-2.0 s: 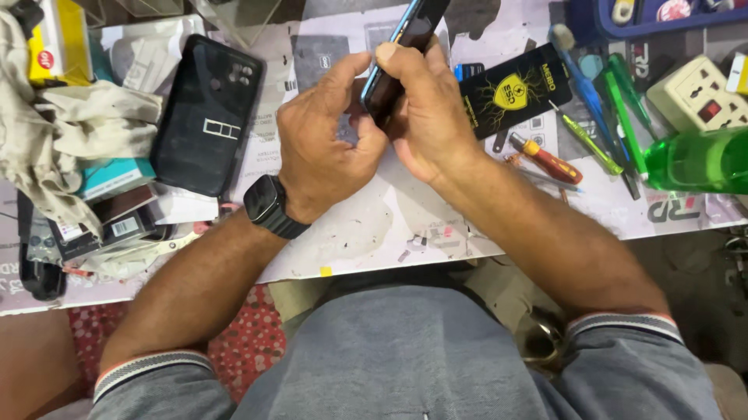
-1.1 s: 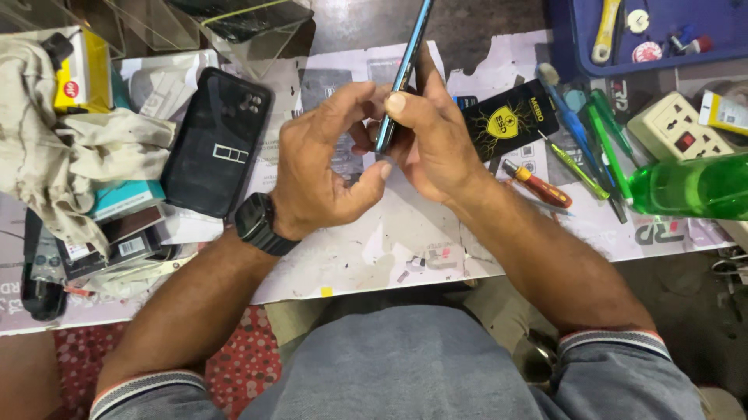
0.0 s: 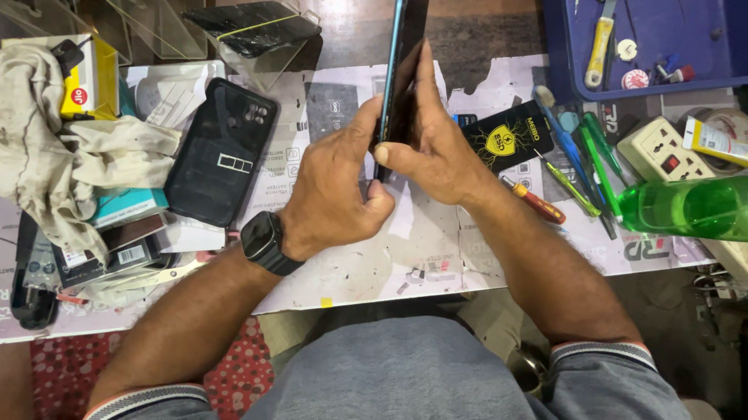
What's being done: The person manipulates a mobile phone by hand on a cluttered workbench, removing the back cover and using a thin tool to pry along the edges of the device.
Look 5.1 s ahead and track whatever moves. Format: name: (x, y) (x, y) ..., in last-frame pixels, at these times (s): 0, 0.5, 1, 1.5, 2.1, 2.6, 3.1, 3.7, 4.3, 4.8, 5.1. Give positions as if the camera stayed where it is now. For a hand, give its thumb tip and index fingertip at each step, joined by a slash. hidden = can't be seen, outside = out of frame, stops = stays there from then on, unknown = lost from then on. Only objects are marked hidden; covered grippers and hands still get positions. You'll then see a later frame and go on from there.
blue smartphone: (399, 82) (367, 101) (361, 102) (354, 112) (364, 111) (391, 106) (393, 103) (403, 101) (398, 102) (402, 100) (404, 98)
left hand: (373, 180)/(375, 91) (340, 128)/(329, 40) (337, 132)/(323, 42) (318, 115)/(322, 48) (323, 126)/(315, 28) (371, 172)/(369, 96) (371, 164)/(379, 110) (363, 157)/(377, 106) (370, 160)/(375, 111) (370, 157)/(369, 106) (369, 153)/(365, 97)
right hand: (382, 153)/(429, 44) (363, 177)/(397, 60) (363, 179)/(398, 60) (360, 185)/(384, 66) (360, 178)/(385, 72) (396, 121)/(367, 103) (396, 103)/(374, 100) (409, 107)/(386, 95) (398, 112)/(384, 72) (402, 112)/(399, 65) (405, 110)/(396, 74)

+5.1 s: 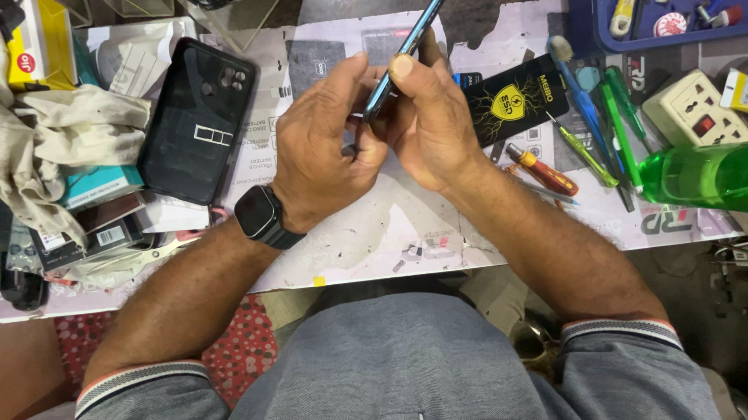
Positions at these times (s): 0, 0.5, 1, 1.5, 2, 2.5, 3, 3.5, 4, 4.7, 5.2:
blue smartphone: (406, 52) (408, 53) (404, 57) (402, 53) (393, 59) (390, 59) (395, 62) (399, 58) (393, 73) (367, 76) (351, 57)
left hand: (367, 120)/(360, 52) (371, 121)/(350, 59) (377, 126)/(344, 50) (381, 139)/(376, 69) (365, 139)/(373, 68) (358, 141)/(368, 72) (380, 141)/(375, 50) (365, 135)/(379, 68) (363, 128)/(405, 85) (365, 151)/(393, 75) (294, 40)/(295, 19)
right hand: (408, 67)/(397, 24) (408, 65)/(387, 39) (403, 67)/(378, 41) (394, 77)/(392, 9) (387, 82)/(392, 12) (383, 88)/(414, 1) (399, 70)/(373, 41) (416, 50)/(374, 66) (413, 60)/(369, 77) (392, 75)/(354, 77) (394, 111)/(419, 46)

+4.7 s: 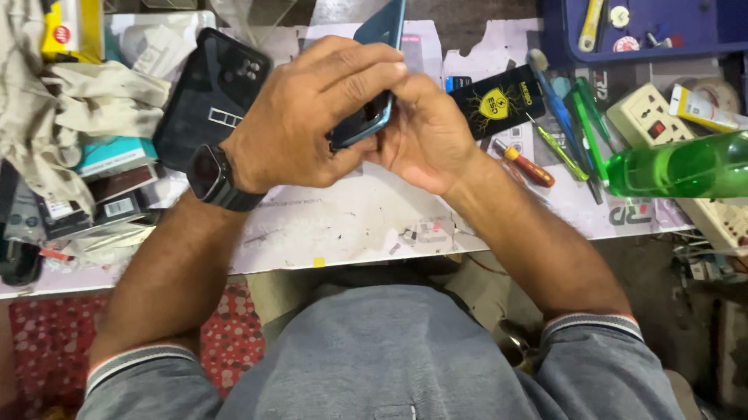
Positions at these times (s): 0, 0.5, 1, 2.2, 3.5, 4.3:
blue smartphone: (369, 72) (355, 56) (405, 131) (400, 122) stops
left hand: (363, 141)/(396, 69) (303, 36)/(305, 19) (348, 80)/(350, 59) (322, 95)/(337, 94) (377, 155)/(381, 136) (371, 169)/(386, 150)
right hand: (391, 75)/(355, 76) (391, 107)/(416, 52) (416, 124)/(429, 138) (483, 7)/(471, 40) (443, 69)/(448, 76) (401, 116)/(420, 71)

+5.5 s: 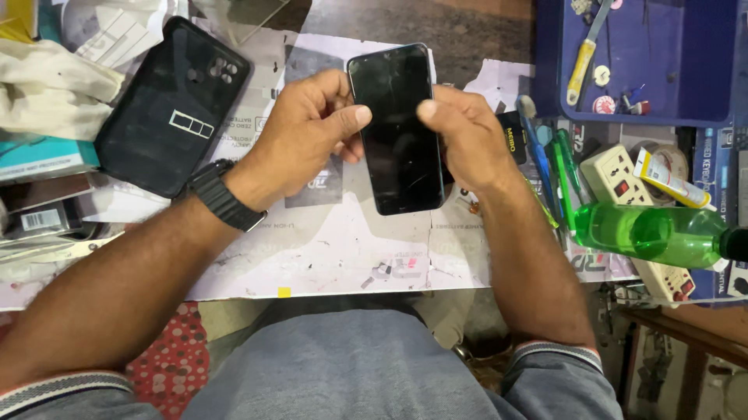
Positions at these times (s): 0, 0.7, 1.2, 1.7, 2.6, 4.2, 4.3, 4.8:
blue smartphone: (396, 128) (382, 144) (381, 147) (381, 152) (378, 152) (374, 142) stops
red and yellow screwdriver: (495, 196) (495, 196) (495, 196) (495, 196) (495, 196) (495, 196) (495, 196) (523, 172)
left hand: (369, 111)/(360, 114) (364, 111)/(356, 118) (364, 117)/(359, 120) (384, 168)/(379, 116) (381, 170)/(379, 110) (374, 152)/(381, 73) (374, 147)/(381, 76) (377, 139)/(380, 95)
right hand: (426, 104)/(402, 109) (408, 148)/(395, 123) (405, 154)/(395, 123) (400, 162)/(394, 123) (393, 165)/(387, 120) unknown

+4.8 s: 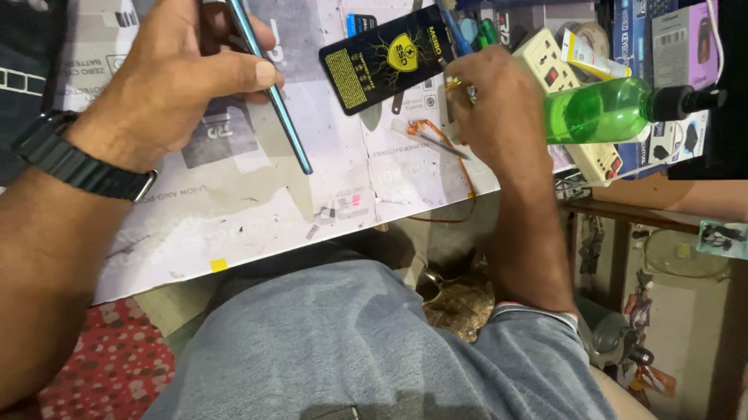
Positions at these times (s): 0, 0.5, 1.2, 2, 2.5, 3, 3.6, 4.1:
blue smartphone: (265, 72) (273, 74) (271, 74) (279, 54) (277, 57) (278, 54) (272, 52) (271, 51)
left hand: (266, 72)/(257, 8) (271, 76)/(258, 21) (226, 81)/outside (249, 50)/(257, 38) (245, 54)/(256, 42) (241, 49)/(255, 32) (241, 49)/(246, 47) (249, 49)/(252, 54)
right hand: (440, 91)/(445, 74) (411, 102)/(414, 67) (315, 131)/(290, 98) (356, 151)/(301, 90) (346, 162)/(298, 84) (345, 155)/(294, 78) (345, 154)/(298, 83) (338, 148)/(296, 88)

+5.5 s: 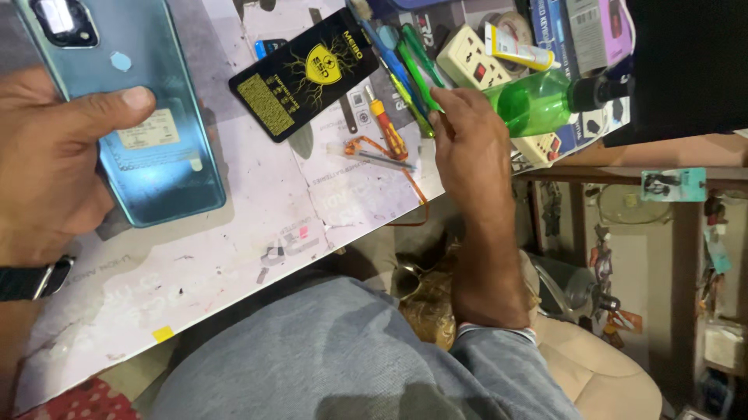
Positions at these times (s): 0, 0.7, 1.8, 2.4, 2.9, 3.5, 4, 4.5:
blue smartphone: (131, 99) (144, 98) (130, 116) (121, 120) (120, 132) (121, 136) (125, 139) (123, 132)
black and yellow ESD card: (306, 75) (302, 85) (346, 131) (329, 126) (309, 119) stops
pry blade with blue and black handle: (270, 49) (270, 49) (285, 105) (270, 143) (317, 155) (310, 191) (320, 196) (311, 209)
left hand: (142, 101)/(156, 81) (152, 97)/(167, 85) (150, 113)/(152, 77) (129, 112)/(136, 74) (119, 112)/(150, 90) (122, 118)/(137, 98) (122, 117)/(138, 99) (119, 114)/(136, 92)
right hand: (427, 116)/(431, 89) (321, 106)/(265, 69) (279, 128)/(267, 70) (251, 144)/(270, 125) (307, 150)/(317, 137) (288, 192)/(299, 166) (265, 190)/(280, 168) (252, 189)/(270, 176)

